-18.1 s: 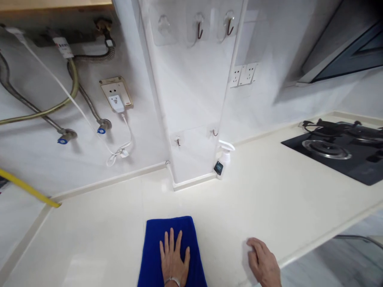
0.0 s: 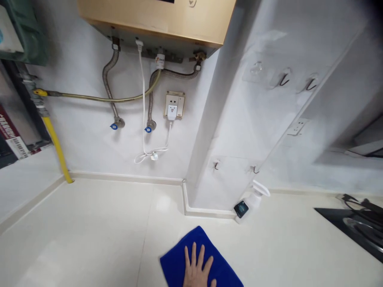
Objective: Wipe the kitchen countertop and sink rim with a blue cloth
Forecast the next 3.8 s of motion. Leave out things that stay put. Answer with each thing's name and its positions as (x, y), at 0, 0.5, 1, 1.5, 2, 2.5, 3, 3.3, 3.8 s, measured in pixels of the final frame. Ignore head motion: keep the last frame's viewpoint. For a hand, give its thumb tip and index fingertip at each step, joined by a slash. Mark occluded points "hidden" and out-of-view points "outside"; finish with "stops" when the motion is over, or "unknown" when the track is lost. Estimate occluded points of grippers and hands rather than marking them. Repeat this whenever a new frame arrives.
blue cloth: (200, 264) (168, 257) (99, 252) (135, 262) (214, 273) (222, 285) (173, 272) (174, 272) (187, 278)
left hand: (215, 286)/(213, 257) (178, 258)/(181, 241) (108, 241)/(104, 229) (146, 254)/(143, 238) (231, 280)/(228, 251) outside/(237, 268) (182, 286)/(190, 256) (188, 262)/(184, 239) (208, 278)/(205, 250)

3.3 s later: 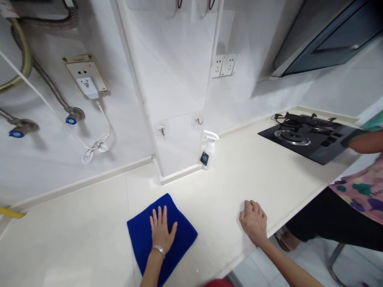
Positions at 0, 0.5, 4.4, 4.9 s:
blue cloth: (161, 236) (173, 233) (218, 213) (256, 208)
left hand: (171, 222)/(163, 208) (189, 223)/(182, 206) unknown
right hand: (245, 212)/(247, 203) (244, 212)/(246, 202) (215, 235)/(208, 216) (258, 205)/(253, 192)

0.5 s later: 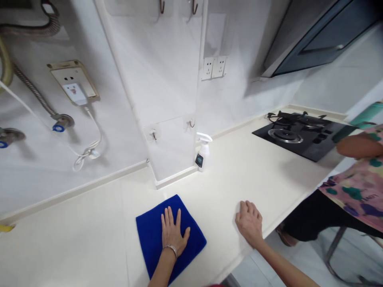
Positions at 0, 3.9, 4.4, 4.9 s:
blue cloth: (171, 238) (215, 216) (253, 208) (235, 209)
right hand: (241, 213)/(243, 203) (212, 238)/(204, 218) (255, 205)/(249, 192) (218, 196)/(222, 184)

